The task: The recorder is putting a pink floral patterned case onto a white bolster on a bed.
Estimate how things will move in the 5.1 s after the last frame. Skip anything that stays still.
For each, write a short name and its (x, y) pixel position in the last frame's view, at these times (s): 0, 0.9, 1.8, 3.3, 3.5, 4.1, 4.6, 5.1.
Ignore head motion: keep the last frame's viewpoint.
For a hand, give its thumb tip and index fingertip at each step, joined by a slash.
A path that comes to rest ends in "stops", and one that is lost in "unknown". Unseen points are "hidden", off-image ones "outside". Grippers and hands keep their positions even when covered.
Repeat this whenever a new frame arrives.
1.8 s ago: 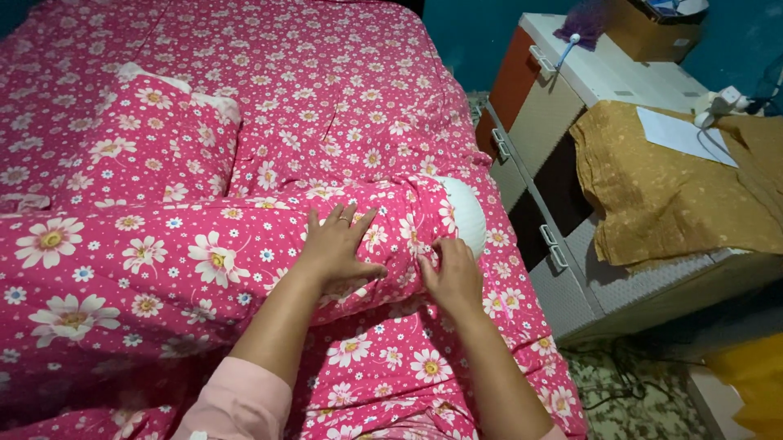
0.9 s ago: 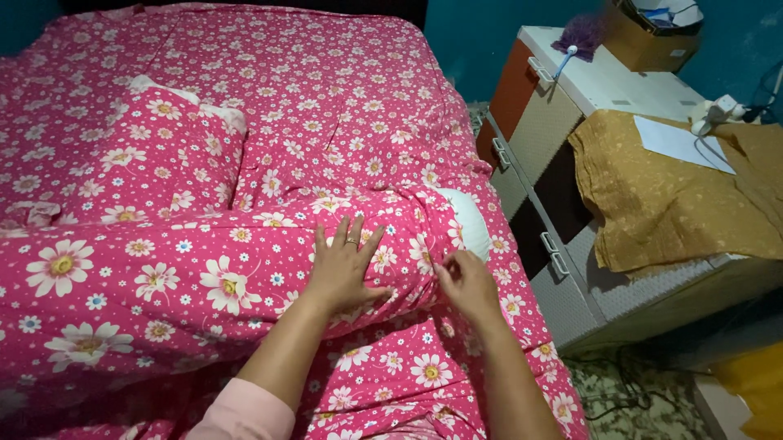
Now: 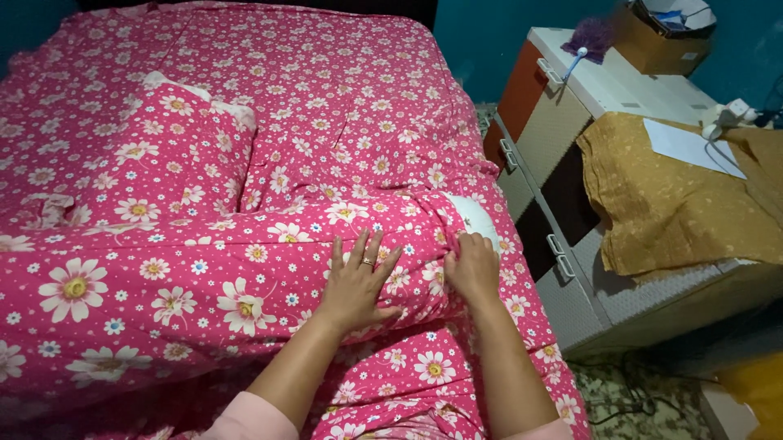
pink floral bolster case: (232, 301) (253, 322) (253, 341) (246, 326) (245, 309) (236, 270) (233, 260) (237, 257)
white bolster: (476, 220) (495, 250) hidden hidden (486, 227) (485, 217) (476, 210) (473, 212)
left hand: (401, 315)/(398, 247) (423, 285)/(400, 232) (428, 333)/(414, 275) (421, 347)/(425, 292) (412, 311)/(413, 252) (392, 265)/(383, 209) (393, 259)/(396, 215) (357, 265)/(369, 236)
right hand: (450, 256)/(458, 247) (466, 304)/(478, 290) (475, 250)/(482, 242) (454, 216)/(455, 212) (496, 220)/(495, 212) (442, 239)/(456, 231) (448, 231)/(453, 226) (444, 234)/(449, 230)

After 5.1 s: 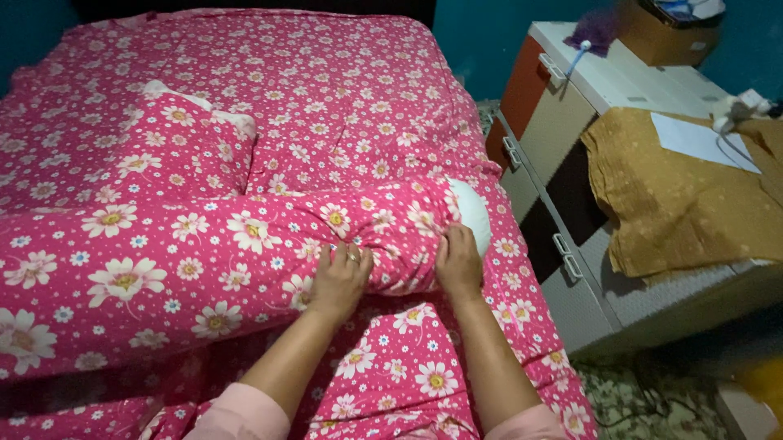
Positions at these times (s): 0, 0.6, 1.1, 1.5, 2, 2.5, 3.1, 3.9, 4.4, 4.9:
pink floral bolster case: (232, 269) (236, 265) (253, 262) (262, 260) (263, 260) (271, 250) (277, 246) (279, 232) (283, 228) (280, 234)
white bolster: (472, 215) (524, 242) (510, 259) (498, 226) (492, 228) (505, 224) (510, 233) (504, 222) stops
left hand: (355, 273)/(367, 243) (340, 262)/(344, 234) (423, 289)/(416, 217) (422, 300)/(415, 220) (421, 303)/(418, 222) (421, 288)/(417, 214) (438, 291)/(436, 233) (432, 292)/(440, 221) (430, 287)/(438, 213) (429, 304)/(438, 227)
right hand: (443, 239)/(448, 234) (458, 230)/(459, 201) (451, 249)/(473, 218) (460, 252)/(482, 233) (481, 244)/(489, 234) (493, 249)/(506, 227) (465, 267)/(473, 247) (481, 265)/(498, 246) (474, 270)/(486, 262) (502, 259)/(512, 250)

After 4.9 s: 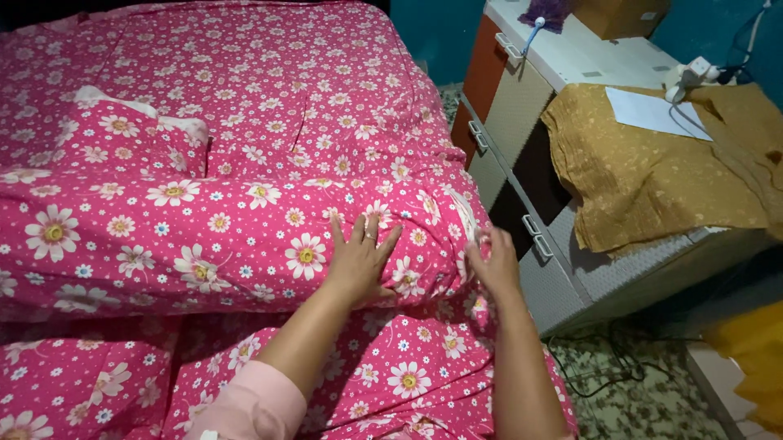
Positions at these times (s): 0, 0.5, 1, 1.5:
pink floral bolster case: (235, 244) (233, 257) (236, 264) (209, 286)
left hand: (395, 302)/(398, 223) (410, 252)/(398, 211) (410, 282)/(396, 214) (374, 348)/(380, 259)
right hand: (466, 249)/(476, 239) (445, 230)/(455, 215) (472, 241)/(480, 241) (363, 211)/(363, 191)

